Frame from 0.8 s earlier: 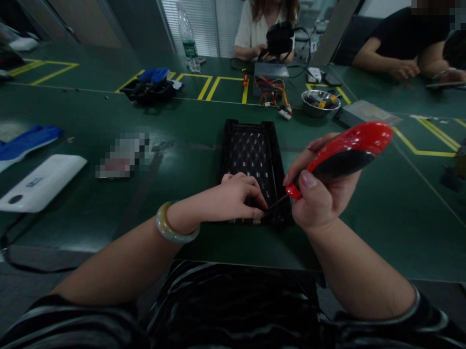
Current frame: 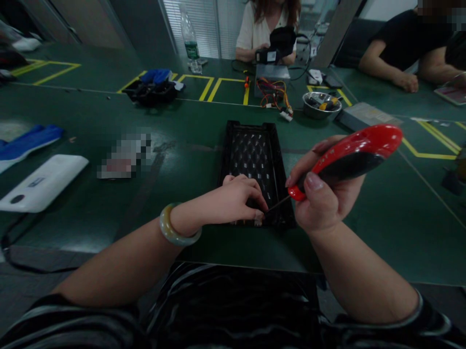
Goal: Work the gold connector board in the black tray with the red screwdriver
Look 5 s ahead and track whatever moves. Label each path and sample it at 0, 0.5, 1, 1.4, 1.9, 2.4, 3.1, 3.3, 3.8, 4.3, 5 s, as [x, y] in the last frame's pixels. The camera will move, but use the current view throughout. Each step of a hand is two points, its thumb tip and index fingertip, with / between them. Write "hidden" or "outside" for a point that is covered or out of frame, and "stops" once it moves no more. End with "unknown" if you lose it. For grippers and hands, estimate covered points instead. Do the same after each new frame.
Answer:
red and black screwdriver: [334, 166] [310, 164] [310, 162] [307, 158] [317, 161] [316, 138] [244, 170] [244, 169] hidden hidden hidden
black plastic tray: [254, 171] [254, 171] [254, 171] [254, 171] [254, 171] [254, 171] [254, 171] [254, 171] [252, 174] [256, 172] [336, 188]
left hand: [265, 216]/[265, 214] [263, 217]/[266, 213] [265, 219]/[265, 214] [266, 218]/[264, 213] [268, 218]/[264, 214] [269, 217]/[265, 212] [237, 151]/[240, 153] [227, 153]/[227, 141] [226, 158]/[225, 140] [224, 141]/[223, 138] [228, 144]/[227, 142]
right hand: [308, 183]/[328, 153] [283, 190]/[286, 155] [300, 183]/[298, 140] [308, 163]/[299, 124] [320, 161]/[307, 122] [316, 138]/[338, 112] [268, 179]/[244, 175] [271, 167]/[256, 155] [279, 166]/[279, 169] [279, 171]/[284, 166] unknown

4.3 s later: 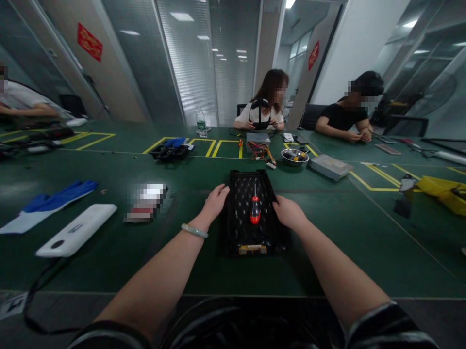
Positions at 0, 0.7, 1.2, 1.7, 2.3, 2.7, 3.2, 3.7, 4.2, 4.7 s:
black plastic tray: [253, 209] [315, 218] [368, 226] stops
gold connector board: [253, 249] [253, 249] [253, 249] [402, 279] [405, 279] [406, 281] [399, 279] [407, 273] [382, 247] [380, 246]
left hand: [227, 187]/[226, 185] [230, 189]/[228, 187] [231, 190]/[229, 188] [231, 193]/[228, 189] [231, 193]/[229, 189] [232, 194]/[228, 189] stops

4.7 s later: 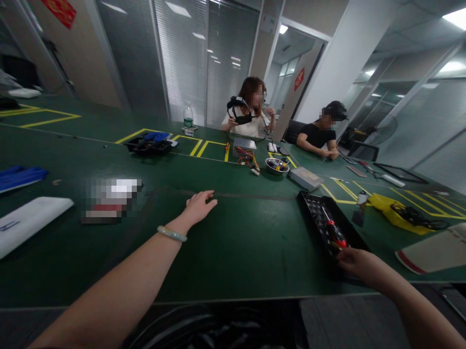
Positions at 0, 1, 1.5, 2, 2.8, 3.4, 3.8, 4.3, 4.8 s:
black plastic tray: [333, 232] [333, 232] [334, 232] [329, 231] [236, 219] stops
gold connector board: [340, 248] [331, 244] [335, 248] [335, 248] [335, 248] [335, 248] [236, 235] [229, 229] [231, 226]
right hand: [340, 265]/[338, 263] [328, 252]/[331, 248] [348, 231]/[358, 239] [343, 230]/[345, 238] [253, 221]/[256, 217] [245, 215]/[229, 214] [247, 214]/[238, 214] [239, 229]/[238, 229] [241, 227]/[239, 227]

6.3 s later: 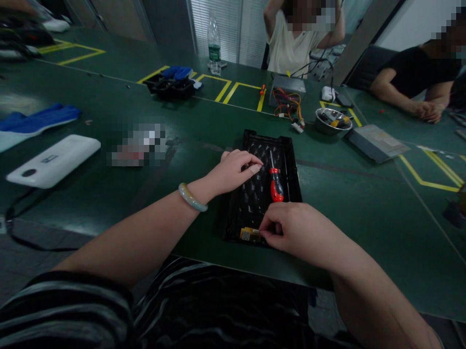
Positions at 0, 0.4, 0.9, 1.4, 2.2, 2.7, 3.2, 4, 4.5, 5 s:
left hand: [258, 167]/[260, 167] [259, 168]/[261, 167] [259, 168]/[261, 167] [259, 169]/[261, 167] [259, 170]/[261, 167] [258, 171]/[261, 167] [258, 170]/[261, 168] [258, 170]/[261, 167] [258, 172]/[262, 168] [256, 178]/[257, 178]
right hand: [269, 232]/[265, 233] [262, 233]/[262, 236] [260, 234]/[260, 236] [258, 233]/[255, 234] [257, 236]/[257, 239] [258, 251]/[258, 243] [257, 232]/[250, 230] [256, 233]/[246, 237] [257, 235]/[248, 239] [285, 194]/[268, 189]

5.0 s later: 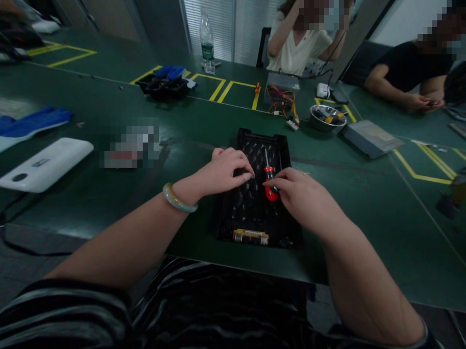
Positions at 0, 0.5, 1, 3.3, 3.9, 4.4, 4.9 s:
red and black screwdriver: [269, 176] [269, 172] [319, 171] [302, 209] [289, 208] [295, 224] [287, 226]
left hand: [250, 176]/[251, 176] [241, 190]/[236, 190] [245, 212]/[241, 209] [238, 225]/[235, 223] stops
right hand: [279, 191]/[262, 186] [276, 184]/[262, 177] [343, 171]/[341, 144] [279, 221]/[296, 174] [269, 224]/[280, 173] [271, 237]/[274, 176] [260, 278]/[273, 194]

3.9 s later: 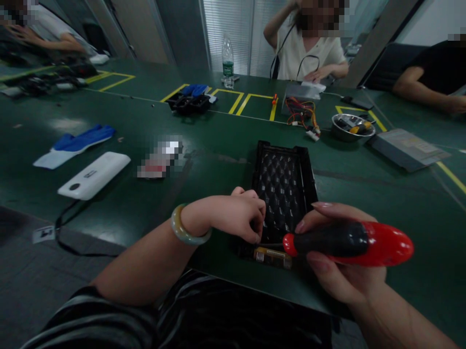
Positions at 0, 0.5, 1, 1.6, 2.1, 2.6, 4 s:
red and black screwdriver: [328, 241] [337, 261] [332, 268] [329, 269] [301, 260] [345, 248] [325, 244]
right hand: [302, 256]/[320, 206] [304, 269]/[315, 211] [299, 324]/[316, 233] [301, 293]/[319, 215] [270, 294]/[276, 248] [299, 271]/[309, 239] [289, 272]/[295, 241]

